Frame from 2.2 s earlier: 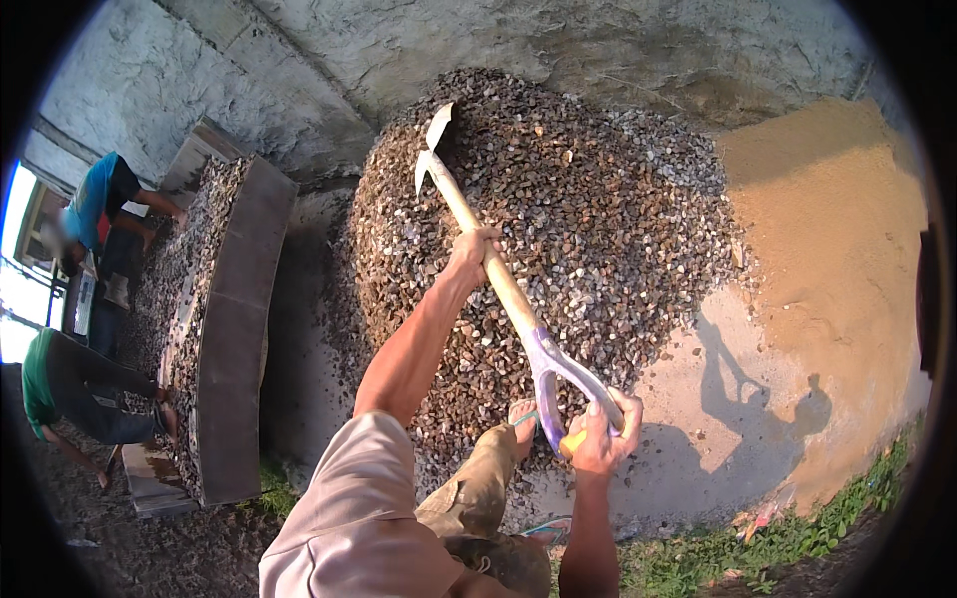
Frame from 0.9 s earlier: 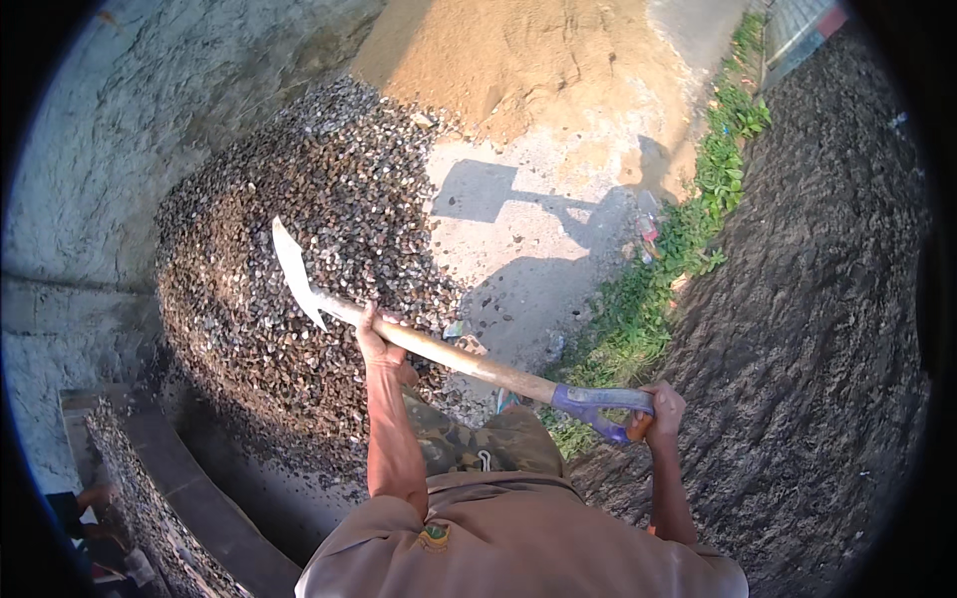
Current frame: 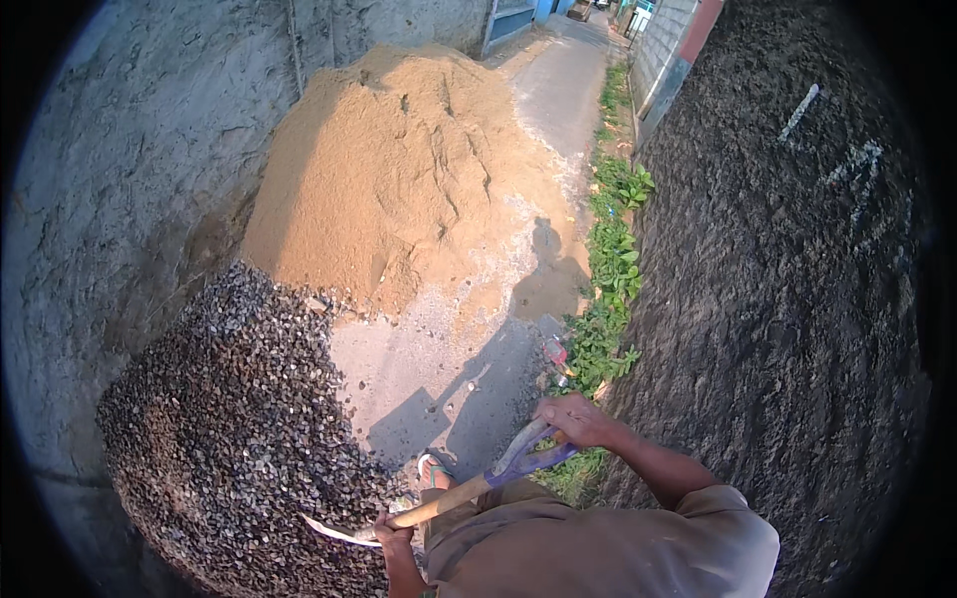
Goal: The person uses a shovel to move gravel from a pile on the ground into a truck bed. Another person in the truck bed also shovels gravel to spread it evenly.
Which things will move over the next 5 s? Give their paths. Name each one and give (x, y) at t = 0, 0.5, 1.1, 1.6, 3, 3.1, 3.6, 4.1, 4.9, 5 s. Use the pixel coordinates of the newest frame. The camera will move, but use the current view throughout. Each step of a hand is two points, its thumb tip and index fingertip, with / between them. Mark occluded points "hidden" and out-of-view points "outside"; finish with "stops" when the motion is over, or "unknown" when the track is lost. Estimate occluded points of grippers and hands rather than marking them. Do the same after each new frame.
shovel with wooden shaft and purple handle: (437, 507) (428, 422) (466, 388) (456, 446) (449, 455) (452, 461) (351, 429) (465, 445) (277, 496) (257, 484)
left hand: (378, 505)/(381, 511) (394, 426)/(399, 427) (452, 385)/(454, 388) (431, 448)/(432, 449) (429, 456)/(431, 457) (429, 463)/(431, 464) (322, 424)/(325, 429) (453, 435)/(456, 436) (272, 489)/(273, 493) (249, 475)/(250, 480)
right hand: (548, 414)/(545, 421) (566, 303)/(569, 310) (551, 285)/(561, 286) (547, 373)/(554, 381) (535, 370)/(541, 378) (542, 381)/(549, 391) (488, 368)/(493, 385) (526, 369)/(538, 383) (392, 444)/(404, 460) (357, 429)/(370, 445)

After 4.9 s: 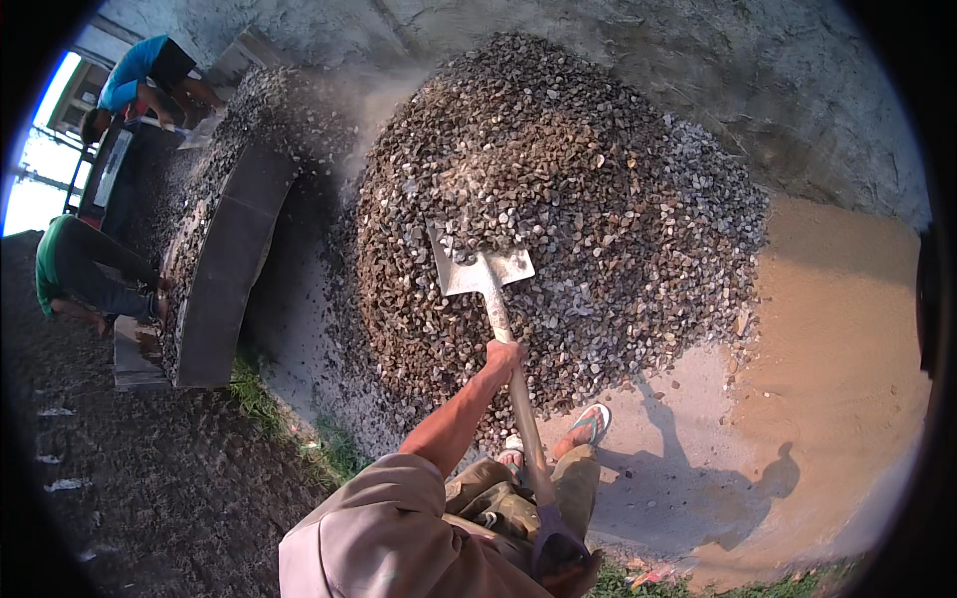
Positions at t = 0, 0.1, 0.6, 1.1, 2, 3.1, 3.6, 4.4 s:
shovel with wooden shaft and purple handle: (516, 377) (526, 349) (542, 308) (550, 307) (565, 356) (582, 367) (651, 279) (517, 490)
left hand: (520, 352)/(516, 355) (529, 313)/(523, 318) (540, 288)/(535, 294) (537, 269)/(532, 272) (561, 312)/(556, 318) (575, 307)/(570, 313) (645, 215)/(624, 209) (500, 447)/(502, 453)
right hand: (604, 543)/(585, 554) (625, 516)/(604, 529) (667, 478)/(648, 499) (653, 489)/(630, 504) (780, 500)/(755, 532) (693, 532)/(674, 548) (671, 498)/(649, 507) (725, 549)/(708, 564)

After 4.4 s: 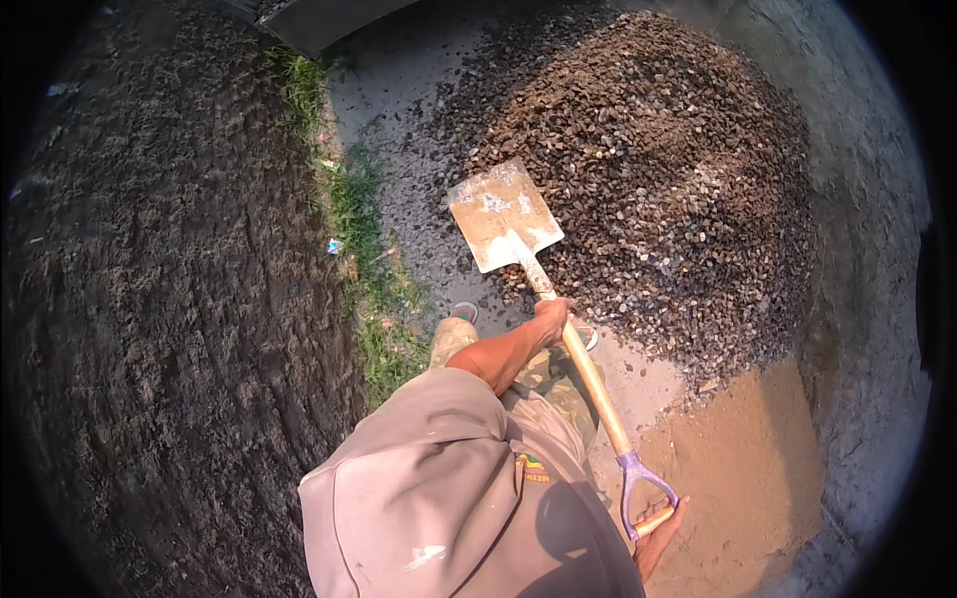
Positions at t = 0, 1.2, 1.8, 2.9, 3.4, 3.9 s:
shovel with wooden shaft and purple handle: (576, 348) (551, 485) (510, 363) (572, 427) (541, 370) (511, 386)
left hand: (568, 304)/(565, 308) (562, 472)/(560, 472) (514, 335)/(511, 337) (593, 404)/(589, 405) (547, 339)/(544, 339) (523, 354)/(520, 353)
right hand: (688, 495)/(669, 500) outside (541, 476)/(532, 477) (557, 540)/(545, 535) (563, 492)/(551, 494) (506, 499)/(496, 498)

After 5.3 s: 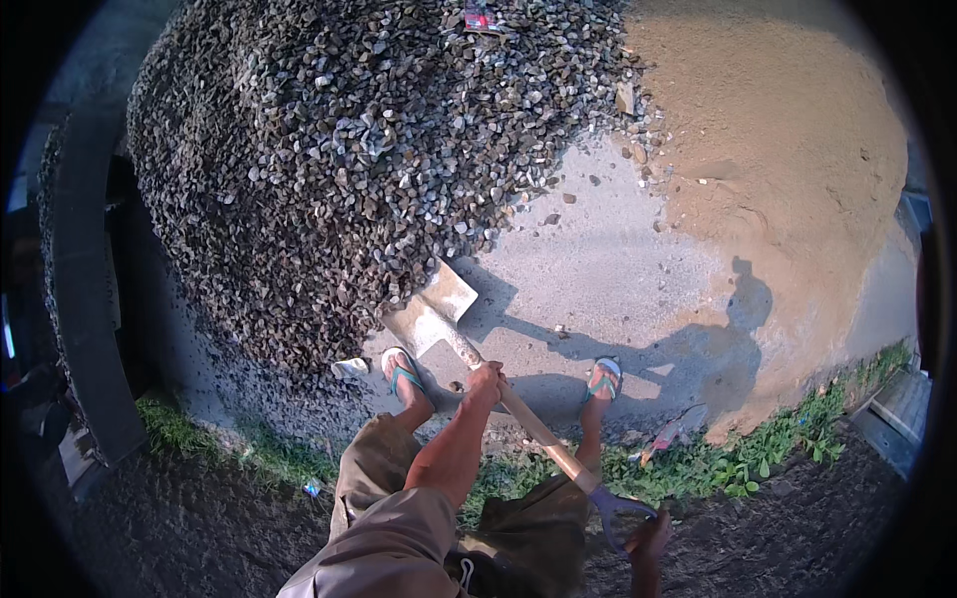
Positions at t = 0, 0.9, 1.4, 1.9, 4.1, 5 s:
shovel with wooden shaft and purple handle: (517, 408) (546, 323) (212, 416) hidden (144, 527) hidden
left hand: (499, 364)/(495, 369) (539, 290)/(508, 271) (257, 489)/(267, 503) (384, 553)/(385, 550) (294, 541)/(302, 545) (211, 504)/(214, 505)
right hand: (667, 510)/(653, 520) (744, 476)/(725, 485) unknown

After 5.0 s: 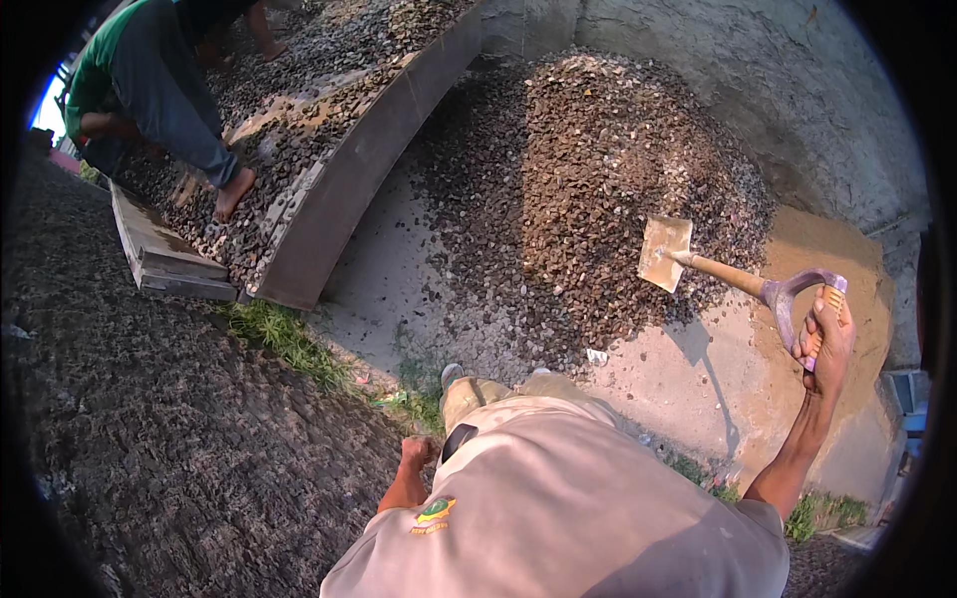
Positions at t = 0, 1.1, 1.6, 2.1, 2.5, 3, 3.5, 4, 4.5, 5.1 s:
shovel with wooden shaft and purple handle: (721, 271) (614, 336) (609, 312) (589, 293) (612, 312) (617, 361) (451, 426) (496, 383) (544, 371) (545, 386)
left hand: (428, 422)/(429, 424) (554, 332)/(558, 358) (589, 360)/(588, 362) (573, 345)/(578, 340) (598, 342)/(597, 346) (623, 324)/(620, 326) (466, 417)/(466, 415) (512, 387)/(508, 383) (526, 376)/(525, 374) (531, 393)/(529, 389)
right hand: (821, 298)/(818, 292) (514, 424)/(529, 402) (523, 410)/(551, 398) (496, 392)/(532, 380) (518, 408)/(563, 397) (551, 461)/(591, 454) (350, 494)/(347, 487) (387, 431)/(386, 425) (446, 405)/(443, 401) (466, 442)/(460, 438)

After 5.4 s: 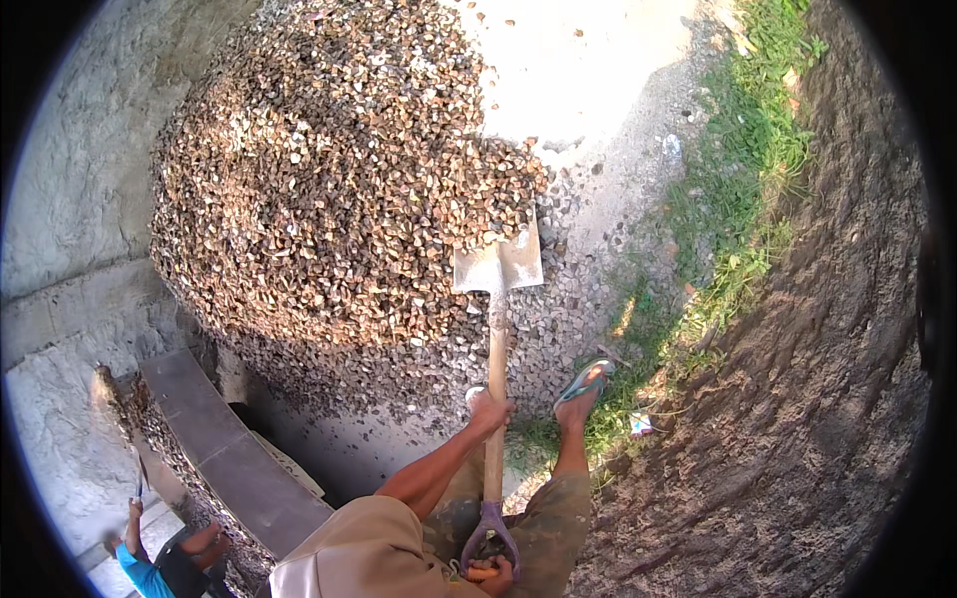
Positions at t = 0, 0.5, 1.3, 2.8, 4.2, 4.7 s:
shovel with wooden shaft and purple handle: (495, 386) (503, 298) (497, 171) outside outside outside
left hand: (514, 404)/(508, 404) (525, 306)/(520, 310) (518, 202)/(512, 204) outside (566, 14)/(565, 14) outside
right hand: (531, 551)/(524, 557) (528, 461)/(527, 466) (553, 308)/(547, 319) outside (737, 6)/(741, 8) (828, 39)/(830, 43)

